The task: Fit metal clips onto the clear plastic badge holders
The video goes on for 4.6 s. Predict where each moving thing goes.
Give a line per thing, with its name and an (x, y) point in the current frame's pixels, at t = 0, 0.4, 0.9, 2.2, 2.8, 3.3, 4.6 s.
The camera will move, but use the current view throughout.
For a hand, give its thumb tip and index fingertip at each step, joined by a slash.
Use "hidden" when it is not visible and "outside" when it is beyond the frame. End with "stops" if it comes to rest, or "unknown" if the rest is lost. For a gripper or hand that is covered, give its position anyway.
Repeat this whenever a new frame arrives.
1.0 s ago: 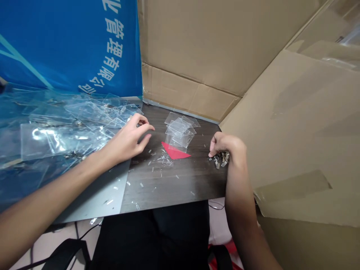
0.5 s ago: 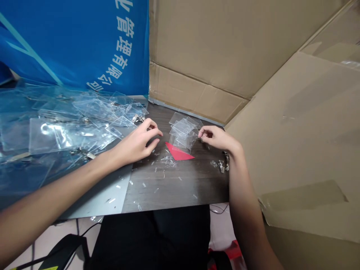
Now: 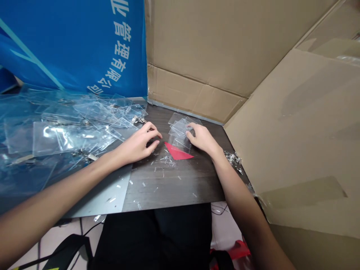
clear plastic badge holder: (180, 135) (179, 133) (159, 135) (161, 137) (158, 137) (159, 136) (156, 134)
metal badge clip: (194, 138) (189, 138) (182, 138) (180, 142) (171, 143) (170, 144) (175, 147)
left hand: (159, 141)/(161, 140) (159, 141)/(162, 139) (167, 145)/(162, 124) (163, 147)/(158, 138) (162, 140)/(155, 129) (162, 139)/(155, 128) (167, 145)/(155, 122)
right hand: (189, 133)/(185, 130) (187, 131)/(186, 134) (169, 135)/(167, 141) (171, 140)/(168, 137) (164, 137)/(168, 140) (164, 145)/(168, 145) (166, 148)/(162, 137)

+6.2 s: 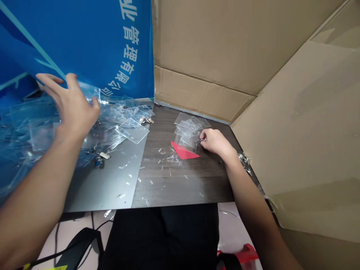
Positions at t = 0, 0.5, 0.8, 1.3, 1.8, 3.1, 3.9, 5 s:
clear plastic badge holder: (84, 95) (113, 105) (133, 122) (125, 123) stops
clear plastic badge holder: (189, 137) (189, 137) (185, 136) (170, 139) (161, 132) (165, 134) (166, 137) (163, 130)
metal badge clip: (201, 140) hidden hidden hidden (181, 141) (173, 140) stops
left hand: (119, 97)/(91, 85) (134, 108)/(127, 97) (160, 134)/(162, 130) (170, 135)/(166, 131) (161, 142)/(163, 131) (170, 138)/(165, 124) (170, 140)/(168, 126) (171, 139)/(164, 117)
right hand: (203, 144)/(200, 140) (204, 132)/(198, 129) (184, 142)/(187, 137) (171, 143)/(171, 145) (172, 146)/(174, 136) (171, 140)/(172, 143) (167, 142)/(173, 145) (166, 148)/(168, 144)

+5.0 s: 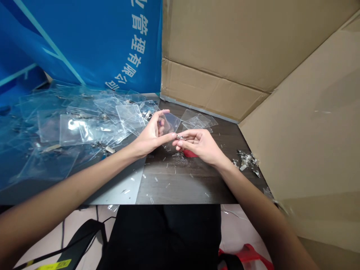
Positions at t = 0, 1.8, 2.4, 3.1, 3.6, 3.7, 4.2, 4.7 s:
clear plastic badge holder: (170, 126) hidden (154, 150) (154, 153) stops
clear plastic badge holder: hidden hidden (195, 132) (195, 131) (196, 133) (192, 132) (171, 125) (174, 131)
metal badge clip: hidden (242, 155) (236, 146) (220, 137) (208, 130) (206, 128) (192, 131) hidden
right hand: (174, 145)/(174, 140) (240, 161)/(242, 153) (240, 147)/(232, 148) (193, 143)/(202, 141) (193, 139)/(203, 130) (192, 134)/(202, 133) (175, 132)/(177, 132) (181, 132)/(177, 136)

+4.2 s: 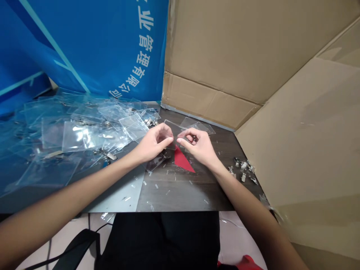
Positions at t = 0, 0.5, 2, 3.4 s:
metal badge clip: (192, 139) hidden (181, 141) (178, 143)
left hand: (176, 140)/(171, 138) (177, 138)/(175, 140) (173, 138)/(165, 123) (176, 139)/(168, 119)
right hand: (176, 140)/(178, 140) (182, 140)/(178, 143) (174, 140)/(179, 144) (173, 146)/(172, 145)

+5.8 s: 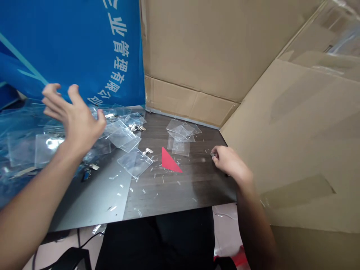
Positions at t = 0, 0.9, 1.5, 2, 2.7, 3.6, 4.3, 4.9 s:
clear plastic badge holder: (87, 113) (115, 130) (106, 136) stops
clear plastic badge holder: hidden (177, 133) (174, 128) (156, 133) (155, 136) (153, 135) (152, 141) (151, 136)
metal badge clip: (214, 154) (189, 146) (180, 140) (170, 133) (170, 141) (166, 145) (163, 143) (160, 142)
left hand: (138, 114)/(112, 89) (141, 136)/(142, 123) (144, 140)/(148, 129) (158, 146)/(155, 122) (152, 136)/(150, 138) (152, 145)/(153, 119) (154, 144)/(155, 127) (155, 144)/(151, 129)
right hand: (215, 158)/(211, 155) (195, 146)/(191, 148) (172, 133)/(178, 131) (163, 133)/(164, 140) (156, 144)/(161, 146) (153, 149)/(155, 145) (155, 142)/(155, 148) (155, 143)/(159, 142)

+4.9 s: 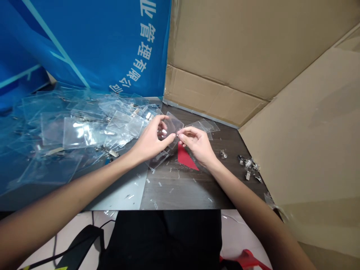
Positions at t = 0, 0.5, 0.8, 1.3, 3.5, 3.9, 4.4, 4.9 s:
clear plastic badge holder: (172, 127) (172, 124) (172, 123) (172, 123) hidden (141, 130) stops
metal badge clip: (181, 135) (179, 135) (182, 136) (182, 137) hidden (153, 116) stops
clear plastic badge holder: hidden hidden hidden hidden (197, 130) (188, 136) (178, 136) (178, 136)
metal badge clip: hidden hidden hidden hidden (209, 129) (190, 128) (192, 134) (188, 140)
left hand: (174, 136)/(170, 121) (176, 134)/(170, 117) (179, 133)/(168, 111) (176, 135)/(166, 112) unknown
right hand: (177, 135)/(178, 135) (176, 138)/(176, 132) (176, 138)/(176, 132) (172, 142)/(176, 132) (203, 131)/(203, 132) (184, 130)/(184, 128) (176, 136)/(185, 132) (182, 141)/(177, 137)

